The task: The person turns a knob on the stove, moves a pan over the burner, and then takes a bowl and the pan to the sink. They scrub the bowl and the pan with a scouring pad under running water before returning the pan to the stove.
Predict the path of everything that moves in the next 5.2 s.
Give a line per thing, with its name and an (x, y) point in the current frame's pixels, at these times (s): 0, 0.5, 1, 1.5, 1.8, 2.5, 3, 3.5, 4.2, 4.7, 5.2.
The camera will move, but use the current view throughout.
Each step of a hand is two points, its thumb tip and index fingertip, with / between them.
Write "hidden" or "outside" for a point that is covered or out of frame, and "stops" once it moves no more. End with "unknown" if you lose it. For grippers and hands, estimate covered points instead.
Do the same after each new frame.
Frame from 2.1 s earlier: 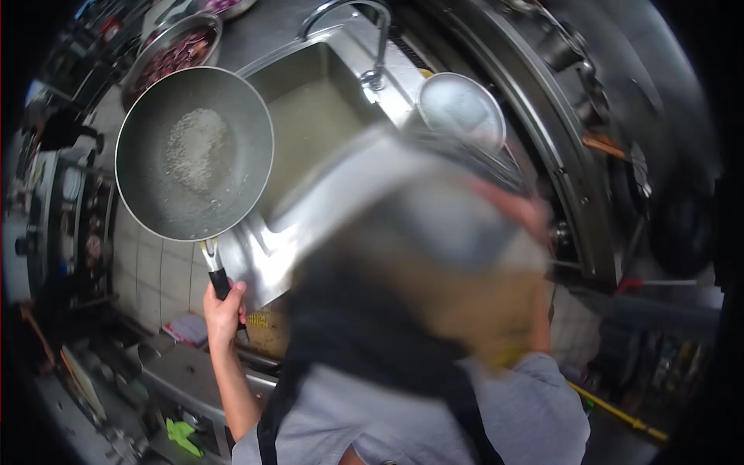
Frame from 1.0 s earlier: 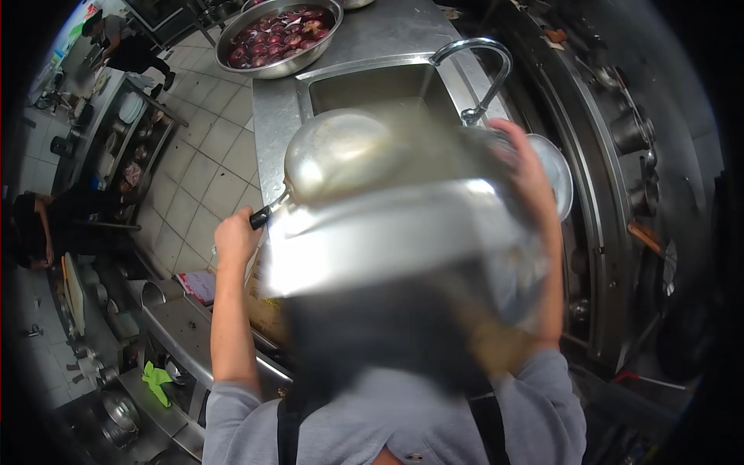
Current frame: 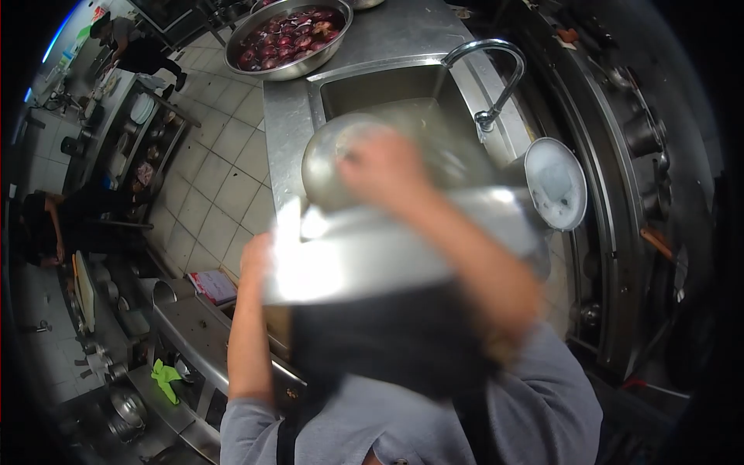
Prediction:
steel wool scouring pad: (348, 155) (387, 152) (356, 126) (321, 139) (302, 147) hidden hidden (356, 143) (329, 172) (310, 193) (305, 192)
right hand: (369, 162)/(369, 149) (377, 168)/(378, 156) (344, 147)/(345, 136) (325, 158)/(324, 149) (315, 135)/(312, 121) (313, 127)/(316, 123) (310, 162)/(303, 157) (360, 153)/(368, 146) (368, 210)/(370, 205) (330, 203)/(329, 202) (316, 195)/(308, 190)

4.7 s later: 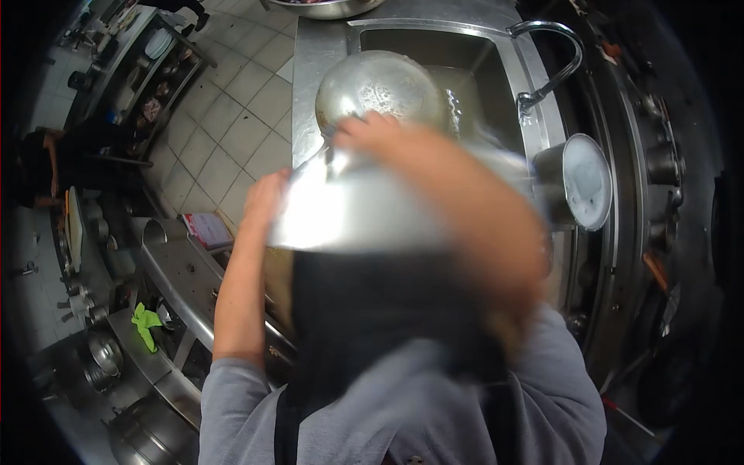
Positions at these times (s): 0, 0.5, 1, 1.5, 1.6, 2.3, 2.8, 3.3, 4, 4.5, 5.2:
metal frying pan with black handle: (378, 99) (373, 94) (372, 92) (361, 89) (364, 89) (363, 87) (361, 88) (366, 89) (367, 94) (362, 93) (378, 87)
steel wool scouring pad: (338, 134) (334, 131) (360, 130) (382, 139) (427, 128) (396, 104) (421, 81) (406, 97) (412, 51) (400, 42) (415, 50)
right hand: (359, 148)/(358, 147) (345, 136)/(338, 129) (371, 145)/(371, 137) (398, 132)/(409, 122) (406, 129)/(417, 123) (403, 108)/(408, 101) (420, 86)/(425, 85) (415, 85)/(426, 78) (405, 52)/(409, 51) (397, 41)/(402, 39) (354, 65)/(360, 60)

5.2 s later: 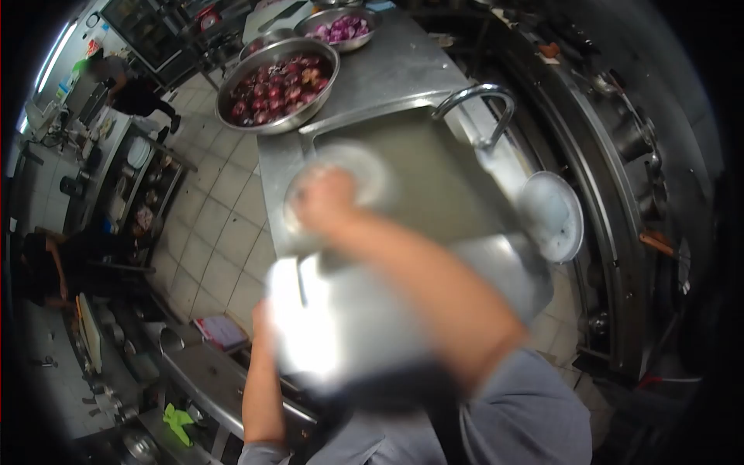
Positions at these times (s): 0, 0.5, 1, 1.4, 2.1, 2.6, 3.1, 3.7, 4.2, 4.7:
steel wool scouring pad: (362, 147) (373, 153) (330, 218) hidden hidden hidden (292, 173) (318, 171) (345, 176) (369, 172)
right hand: (312, 181)/(316, 174) (361, 171)/(365, 166) (368, 192)/(372, 188) (387, 203)/(392, 198) (363, 237)/(362, 228) (342, 261)/(334, 259) (296, 179)/(296, 168) (317, 170)/(322, 163) (334, 186)/(337, 177) (368, 177)/(375, 168)

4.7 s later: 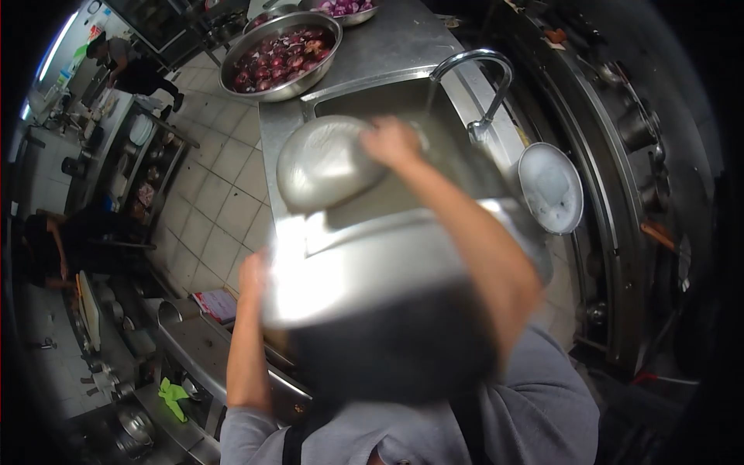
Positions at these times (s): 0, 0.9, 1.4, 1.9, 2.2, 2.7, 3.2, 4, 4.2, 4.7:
metal frying pan with black handle: (331, 163) (362, 176) (364, 165) (359, 175) (350, 169) (348, 164) (346, 179) (331, 182) (327, 178) (347, 173)
steel wool scouring pad: (367, 135) (388, 116) (381, 115) (374, 114) (396, 109) (331, 209) (379, 125) (372, 120) (388, 113) (396, 113)
left hand: (283, 251)/(270, 259) (306, 293)/(295, 281) (309, 297)/(297, 283) (308, 301)/(298, 289) (308, 298)/(298, 286) (301, 294)/(292, 282) (314, 297)/(304, 285) (315, 295)/(308, 290) (307, 290)/(299, 286) (319, 294)/(309, 288)
right hand: (366, 140)/(374, 132) (371, 128)/(378, 124) (343, 184)/(348, 168) (368, 129)/(375, 122) (386, 120)/(394, 113) (349, 186)/(350, 172) (360, 134)/(367, 127) (382, 120)/(387, 115) stops

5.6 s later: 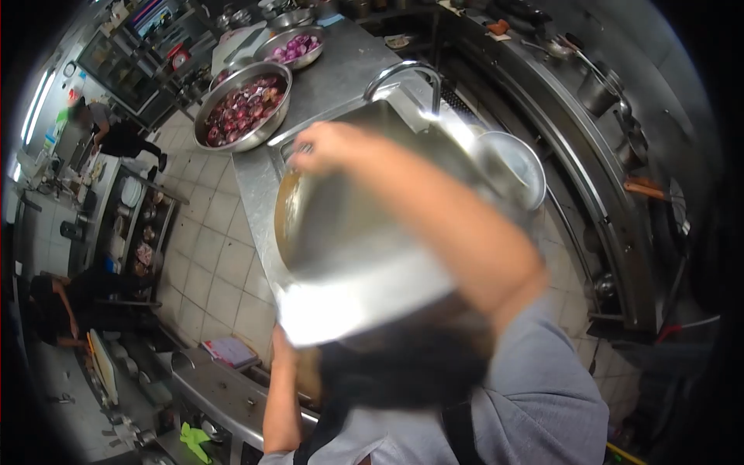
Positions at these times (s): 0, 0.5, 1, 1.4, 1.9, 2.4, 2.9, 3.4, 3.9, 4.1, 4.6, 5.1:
metal frying pan with black handle: (316, 215) (320, 203) (304, 206) (287, 224) (293, 220) (290, 223) (293, 223) (292, 223) (291, 224) (292, 226) (296, 192) (268, 160)
steel wool scouring pad: (299, 152) (314, 138) (349, 155) (371, 167) (350, 168) (330, 170) (324, 165) (339, 190) (329, 175) (325, 169) (349, 156) (319, 141)
left hand: (306, 310)/(298, 305) (309, 304)/(301, 302) (296, 313)/(293, 314) (281, 319)/(274, 322) (271, 297)/(264, 311) (270, 299)/(262, 311) (272, 297)/(264, 309) (270, 301)/(263, 313) (272, 302)/(265, 311) (272, 301)/(266, 311) (288, 299)/(284, 304) (309, 270)/(302, 280)
right hand: (305, 158)/(306, 146) (304, 149)/(310, 142) (370, 159)/(374, 159) (368, 166)/(371, 163) (336, 193)/(338, 183) (332, 179)/(334, 173) (328, 173)/(330, 167) (340, 186)/(343, 181) (338, 204)/(341, 197) (325, 177)/(329, 170) (338, 167)/(341, 159) (314, 155)/(318, 131)

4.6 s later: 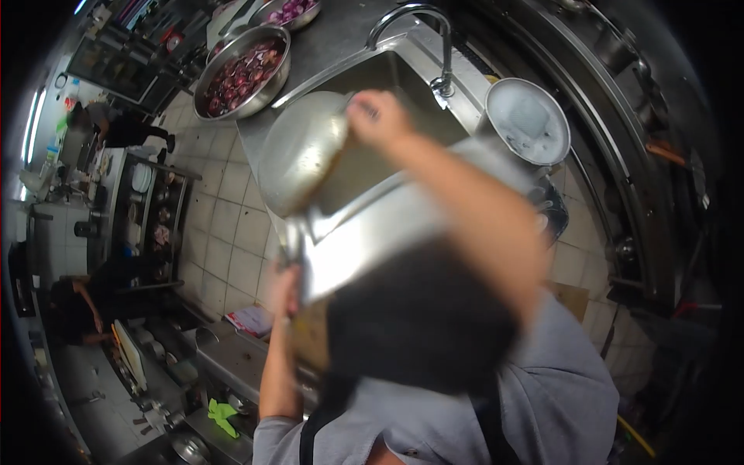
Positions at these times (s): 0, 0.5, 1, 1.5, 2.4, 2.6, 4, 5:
metal frying pan with black handle: (305, 151) (271, 120) (298, 124) (300, 125) (292, 145) (320, 155) (338, 154) (344, 149)
steel wool scouring pad: (357, 107) (319, 91) (314, 125) (302, 161) (357, 90) (344, 89) hidden (417, 87)
left hand: (304, 264)/(300, 269) (323, 231)/(316, 242) (313, 237)/(306, 240) (321, 235)/(316, 237) (296, 272)/(288, 269) (294, 279)/(284, 272) (302, 267)/(292, 257) (318, 247)/(310, 246)
right hand: (345, 120)/(349, 111) (315, 106)/(317, 80) (324, 130)/(320, 115) (312, 151)/(310, 144) (352, 88)/(355, 86) (342, 88)/(342, 85) (317, 168)/(316, 164) (424, 76)/(419, 78)

